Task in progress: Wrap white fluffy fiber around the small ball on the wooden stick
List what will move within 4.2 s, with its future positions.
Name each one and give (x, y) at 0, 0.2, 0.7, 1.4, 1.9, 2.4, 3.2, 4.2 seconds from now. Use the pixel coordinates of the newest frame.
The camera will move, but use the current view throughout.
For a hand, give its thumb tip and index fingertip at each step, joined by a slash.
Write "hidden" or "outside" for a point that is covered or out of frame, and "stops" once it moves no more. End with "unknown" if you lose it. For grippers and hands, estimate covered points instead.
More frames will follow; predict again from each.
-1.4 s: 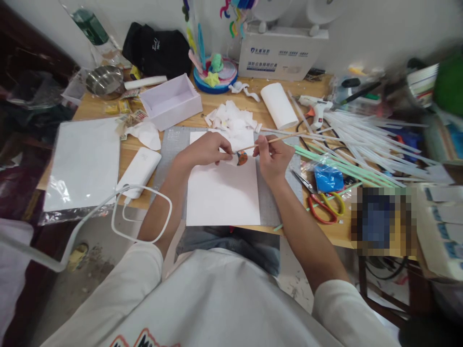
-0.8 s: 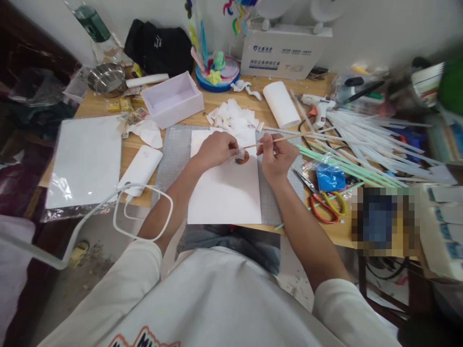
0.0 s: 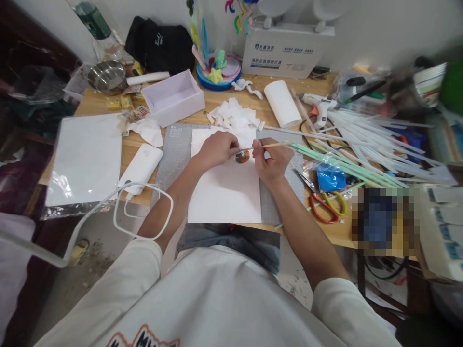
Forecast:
thin wooden stick: (273, 145) (273, 146) (253, 136) (285, 134) (291, 138) (286, 135) (277, 130) (275, 133)
small white fiber piece: hidden hidden hidden hidden hidden (219, 122) (255, 136) (253, 136)
left hand: (238, 150)/(236, 152) (233, 146)/(237, 147) (242, 201)/(242, 182) (229, 229)/(248, 207) unknown
right hand: (255, 142)/(254, 155) (252, 142)/(252, 156) (240, 137)/(246, 152) (283, 125)/(267, 139) (293, 127)/(277, 139) unknown

